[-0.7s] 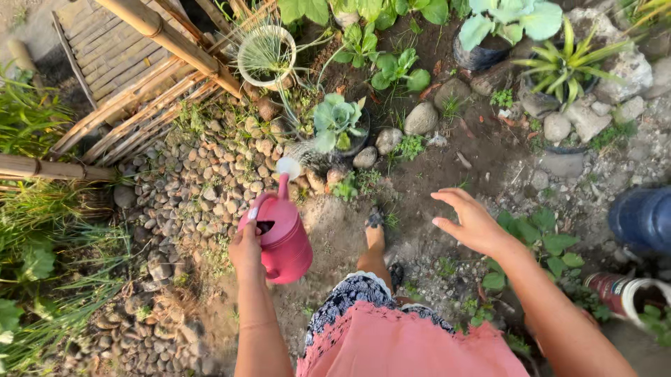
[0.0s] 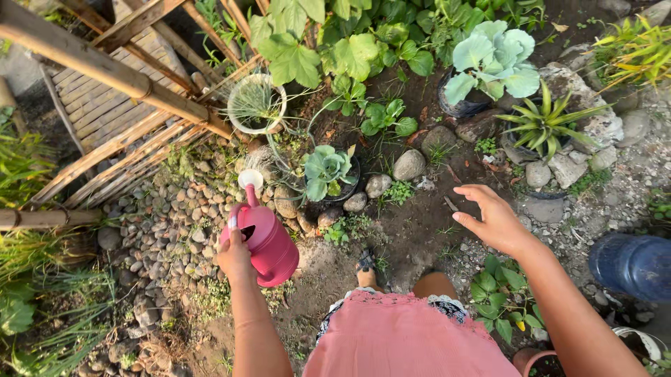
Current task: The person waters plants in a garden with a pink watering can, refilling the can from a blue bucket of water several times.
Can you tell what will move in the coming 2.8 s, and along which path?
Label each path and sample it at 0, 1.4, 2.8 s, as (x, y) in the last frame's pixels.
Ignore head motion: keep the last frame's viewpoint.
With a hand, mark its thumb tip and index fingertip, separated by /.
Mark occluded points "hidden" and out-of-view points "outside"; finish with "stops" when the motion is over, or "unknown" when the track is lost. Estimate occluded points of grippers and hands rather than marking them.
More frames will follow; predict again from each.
pink watering can: (263, 242) (441, 58) (665, 21)
left hand: (235, 229)/(243, 237) (432, 12)/(428, 29) outside
right hand: (455, 216)/(456, 189) outside outside

